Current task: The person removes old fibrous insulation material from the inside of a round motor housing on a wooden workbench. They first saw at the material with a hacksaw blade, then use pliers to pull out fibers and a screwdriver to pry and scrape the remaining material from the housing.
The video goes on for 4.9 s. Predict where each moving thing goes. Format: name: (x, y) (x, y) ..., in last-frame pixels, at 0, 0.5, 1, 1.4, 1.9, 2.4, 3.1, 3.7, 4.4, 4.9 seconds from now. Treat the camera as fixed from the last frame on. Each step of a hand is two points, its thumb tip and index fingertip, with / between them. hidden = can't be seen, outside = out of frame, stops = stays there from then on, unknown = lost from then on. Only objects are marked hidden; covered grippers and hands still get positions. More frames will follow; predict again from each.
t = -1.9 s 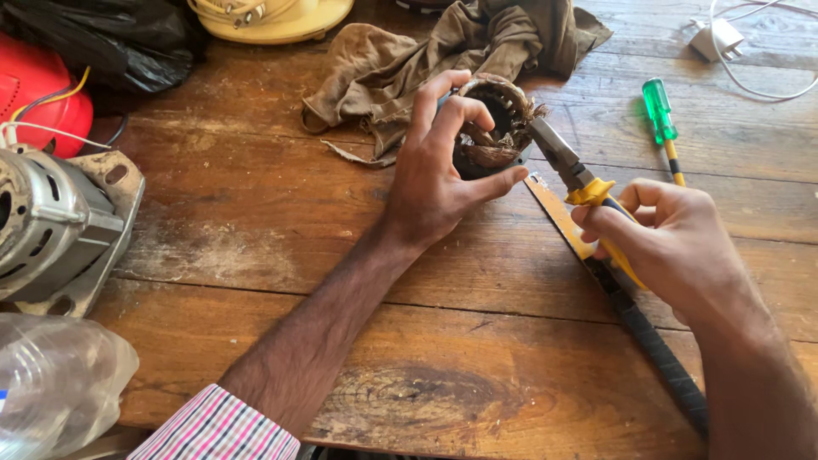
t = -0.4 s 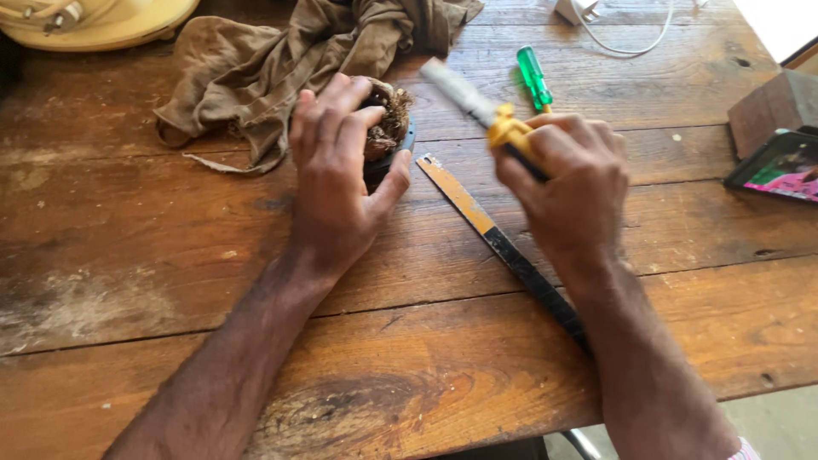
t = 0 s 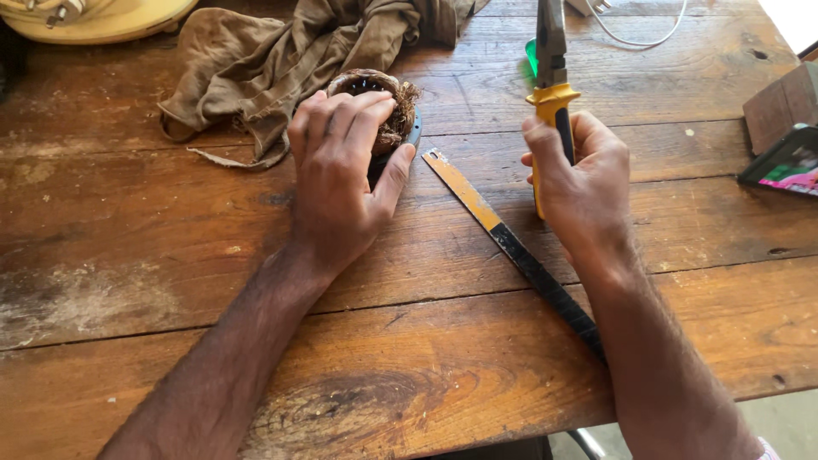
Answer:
round motor housing with fibrous windings: (376, 121) (377, 125) (378, 129) (379, 128) (382, 129) (382, 129) (383, 123) (367, 104) (379, 108) (380, 116)
yellow-handled pliers: (552, 98) (545, 100) (540, 100) (539, 100) (541, 101) (545, 122) (512, 107) (497, 129) (505, 144) (503, 153)
left hand: (412, 147)/(389, 103) (388, 127)/(384, 121) (396, 129)/(387, 132) (404, 133)/(389, 134) (411, 121)/(391, 138) (393, 135)/(398, 120) (432, 163)/(369, 73) (401, 151)/(403, 83) (422, 163)/(392, 91) (429, 159)/(367, 97)
right hand: (530, 120)/(531, 142) (521, 125)/(525, 141) (517, 127)/(522, 140) (516, 128)/(522, 141) (519, 127)/(523, 142) (524, 135)/(546, 153) (552, 163)/(532, 123) (539, 155)/(524, 142) (500, 176)/(534, 151) (502, 184)/(525, 192)

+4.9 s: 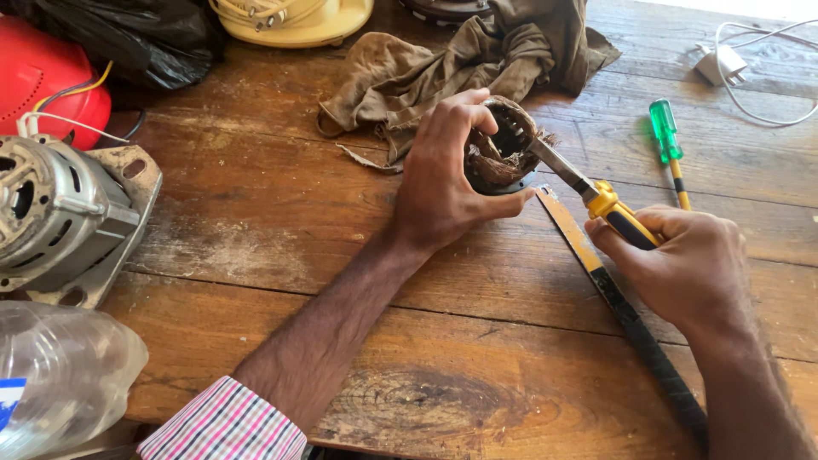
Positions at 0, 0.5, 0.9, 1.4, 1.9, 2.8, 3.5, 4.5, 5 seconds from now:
round motor housing with fibrous windings: (498, 146) (499, 152) (504, 156) (513, 162) (519, 164) (515, 168) (508, 167) (514, 190) (523, 194)
yellow-handled pliers: (602, 201) (600, 205) (621, 182) (635, 176) (629, 178) (617, 181) (607, 183) (611, 198) (611, 198)
left hand: (534, 193)/(492, 127) (535, 197)/(488, 131) (535, 201)/(493, 135) (539, 210)/(509, 157) (543, 186)/(526, 163) (531, 152)/(517, 171) (503, 175)/(504, 166) (492, 160)/(497, 197) (511, 168)/(511, 195)
right hand: (596, 230)/(615, 243) (589, 235)/(597, 253) (614, 211)/(644, 199) (619, 198)/(646, 181) (615, 199)/(640, 181) (606, 202)/(628, 194) (594, 208)/(617, 196) (672, 183)/(687, 184) (678, 197)/(690, 194)

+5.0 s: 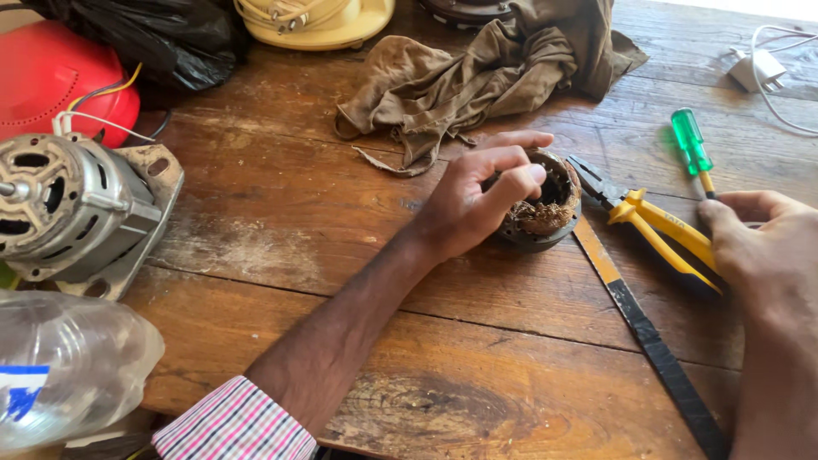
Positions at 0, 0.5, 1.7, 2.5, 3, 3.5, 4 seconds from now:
round motor housing with fibrous windings: (539, 201) (561, 202) stops
green-handled screwdriver with yellow shaft: (707, 183) (763, 182) (713, 270) (730, 238) (735, 221) (712, 280) (709, 266)
left hand: (528, 174)/(528, 201) (546, 170)/(546, 173) (539, 170)/(554, 162) stops
right hand: (706, 207)/(719, 204) (768, 199)/(767, 187) (643, 231)/(660, 227) (681, 225)/(696, 234) (682, 216)/(678, 231) (673, 232)/(662, 244) (670, 214)/(655, 234)

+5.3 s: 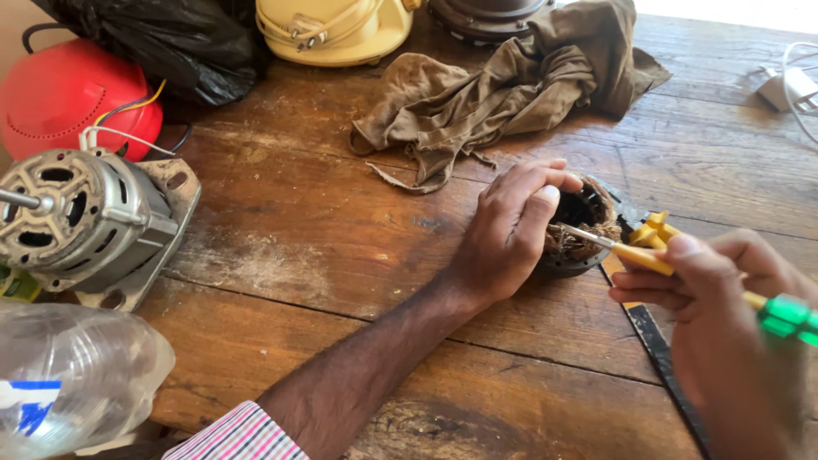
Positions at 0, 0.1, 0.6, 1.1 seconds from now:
round motor housing with fibrous windings: (579, 226) (581, 225) (562, 224) (550, 218)
green-handled screwdriver with yellow shaft: (745, 298) (745, 280) (705, 267) (787, 281)
left hand: (546, 190)/(568, 185) (548, 189)/(569, 184) (547, 192)/(567, 186) (551, 220)/(548, 183)
right hand: (691, 243)/(677, 265) (688, 232)/(677, 248) (648, 235)/(624, 238) (733, 229)/(729, 255)

